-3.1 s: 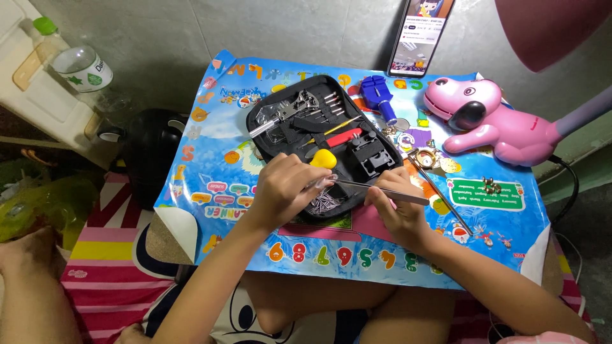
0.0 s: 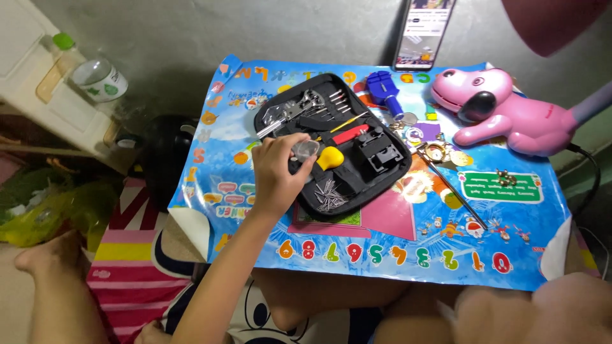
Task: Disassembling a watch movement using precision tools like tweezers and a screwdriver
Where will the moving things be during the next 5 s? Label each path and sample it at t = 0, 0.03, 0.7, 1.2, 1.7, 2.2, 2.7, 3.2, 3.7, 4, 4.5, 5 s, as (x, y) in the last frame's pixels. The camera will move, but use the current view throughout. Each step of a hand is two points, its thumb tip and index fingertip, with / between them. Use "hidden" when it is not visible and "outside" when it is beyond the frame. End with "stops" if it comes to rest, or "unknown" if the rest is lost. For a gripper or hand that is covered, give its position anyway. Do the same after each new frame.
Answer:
metal tweezers: hidden hidden (378, 208) (379, 191) (377, 180) (374, 176) (360, 189) (370, 190) (364, 215) (373, 186) (376, 177) (366, 178)
left hand: (315, 155)/(309, 135) (315, 154)/(309, 134) (312, 154)/(309, 134) (314, 153)/(309, 134) (317, 155)/(310, 135) (310, 157)/(312, 133) (307, 162)/(315, 132) (311, 158)/(317, 127) (314, 157)/(317, 127) (315, 158)/(315, 125) (325, 166)/(313, 132) (312, 155)/(310, 130)
right hand: (520, 296)/(513, 284) (520, 296)/(513, 284) (362, 200)/(347, 196) (358, 183)/(351, 180) (359, 183)/(353, 163) (345, 176)/(354, 159) (339, 182)/(348, 173) (345, 185)/(350, 174) (334, 210)/(336, 188) (346, 188)/(346, 177) (344, 183)/(351, 176) (338, 183)/(344, 174)

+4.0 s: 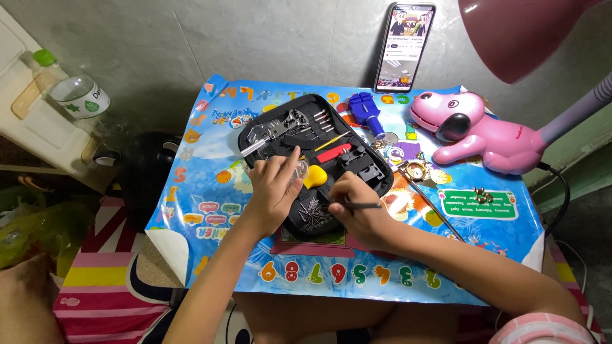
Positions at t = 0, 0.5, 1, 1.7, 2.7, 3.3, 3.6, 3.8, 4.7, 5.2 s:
metal tweezers: (357, 205) (360, 196) (350, 197) (348, 189) (342, 189) (334, 189) (327, 190) (326, 188) (319, 179) (321, 181)
right hand: (330, 207)/(331, 196) (329, 202)/(336, 196) (324, 202)/(329, 193) (325, 200)/(327, 189) (320, 202)/(322, 189) (314, 205)/(317, 190) (312, 205)/(313, 193) (313, 202)/(311, 193) (307, 196)/(310, 189) (306, 197)/(313, 192)

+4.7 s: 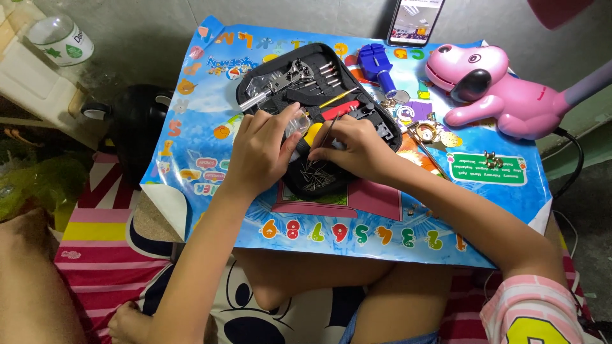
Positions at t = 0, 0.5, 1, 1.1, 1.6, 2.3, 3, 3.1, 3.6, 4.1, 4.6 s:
metal tweezers: (325, 137) (327, 139) (336, 137) (339, 131) (365, 109) (352, 133) (388, 91) (374, 97) (336, 127) (333, 133) (342, 119)
small clear plastic container: (297, 124) (297, 126) (299, 127) (299, 127) (314, 132) (314, 141) (306, 131) (296, 126) (281, 119) (280, 119) (290, 121)
left hand: (301, 131)/(299, 103) (300, 132)/(299, 105) (306, 134)/(301, 106) (307, 134)/(301, 105) (315, 145)/(313, 113) (318, 149)/(324, 122) (304, 137)/(299, 110) (295, 133)/(289, 104) (281, 121)/(262, 91) (280, 120)/(264, 92) (290, 123)/(279, 98)
right hand: (312, 155)/(315, 148) (311, 156)/(318, 152) (313, 151)/(324, 148) (317, 145)/(327, 142) (329, 121)/(337, 122) (314, 143)/(328, 140) (351, 104)/(355, 105) (337, 112)/(346, 112) (314, 150)/(322, 143) (313, 155)/(319, 148) (317, 141)/(326, 138)

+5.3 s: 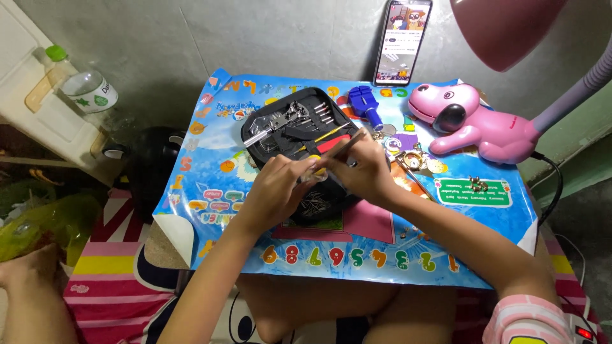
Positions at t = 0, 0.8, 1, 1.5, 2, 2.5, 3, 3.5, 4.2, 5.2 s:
metal tweezers: (339, 148) (334, 163) (333, 156) (332, 158) (361, 160) (361, 176) (342, 184) (339, 189) stops
small clear plastic container: (313, 172) (306, 177) (308, 179) (304, 176) (303, 171) (296, 164) (294, 164) (295, 164) (297, 166) (293, 170)
left hand: (315, 179)/(316, 158) (314, 179)/(317, 157) (319, 185)/(317, 156) (315, 180)/(311, 153) (305, 169)/(304, 152) (299, 163)/(292, 142) (300, 166)/(291, 142) (298, 168)/(294, 145) (300, 169)/(296, 144) (295, 172)/(291, 149)
right hand: (319, 160)/(327, 160) (309, 175)/(315, 168) (314, 170)/(315, 168) (314, 169)/(312, 166) (350, 161)/(338, 162) (343, 183)/(337, 181) (320, 190)/(325, 189) (315, 191)/(328, 191) stops

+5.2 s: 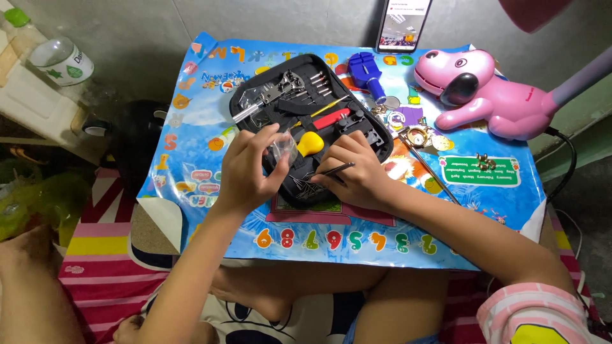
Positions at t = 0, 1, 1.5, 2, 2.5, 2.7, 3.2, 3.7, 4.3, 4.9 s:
metal tweezers: (332, 171) (334, 164) (339, 164) (342, 159) (370, 142) (374, 138) (401, 110) (403, 80) (356, 138) (377, 133)
small clear plastic container: (282, 148) (286, 152) (286, 154) (287, 155) (303, 158) (304, 158) (306, 161) (303, 159) (301, 160) (295, 152)
left hand: (285, 150)/(279, 124) (290, 153)/(283, 129) (290, 153)/(285, 129) (294, 155)/(288, 131) (302, 162)/(299, 137) (302, 163)/(300, 137) (307, 169)/(301, 140) (307, 166)/(300, 141) (308, 167)/(299, 140) (303, 161)/(291, 134)
right hand: (307, 177)/(319, 174) (311, 170)/(314, 165) (311, 167)/(321, 167) (318, 159)/(326, 168) (343, 145)/(333, 150) (351, 141)/(339, 146) (374, 117)/(370, 134) (385, 87)/(383, 95) (353, 163)/(350, 111) (369, 150)/(356, 120)

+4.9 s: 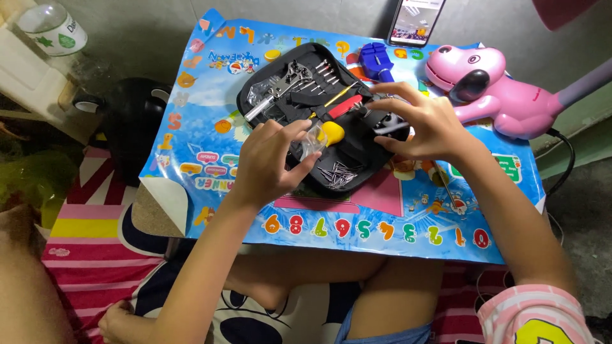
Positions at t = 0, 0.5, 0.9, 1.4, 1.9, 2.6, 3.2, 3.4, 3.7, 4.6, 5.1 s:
metal tweezers: (390, 128) (368, 151) (398, 107) (390, 122) (376, 131) (377, 124) (390, 120) (391, 119) (393, 116) (400, 95) (414, 103)
right hand: (380, 144)/(370, 114) (372, 158)/(373, 157) (392, 120)/(383, 111) (376, 143)/(394, 115) (372, 150)/(401, 116) (387, 141)/(398, 103) (377, 133)/(397, 115) (378, 129)/(396, 117) (383, 124)/(396, 118) (384, 130)/(396, 93) (423, 117)/(416, 114)

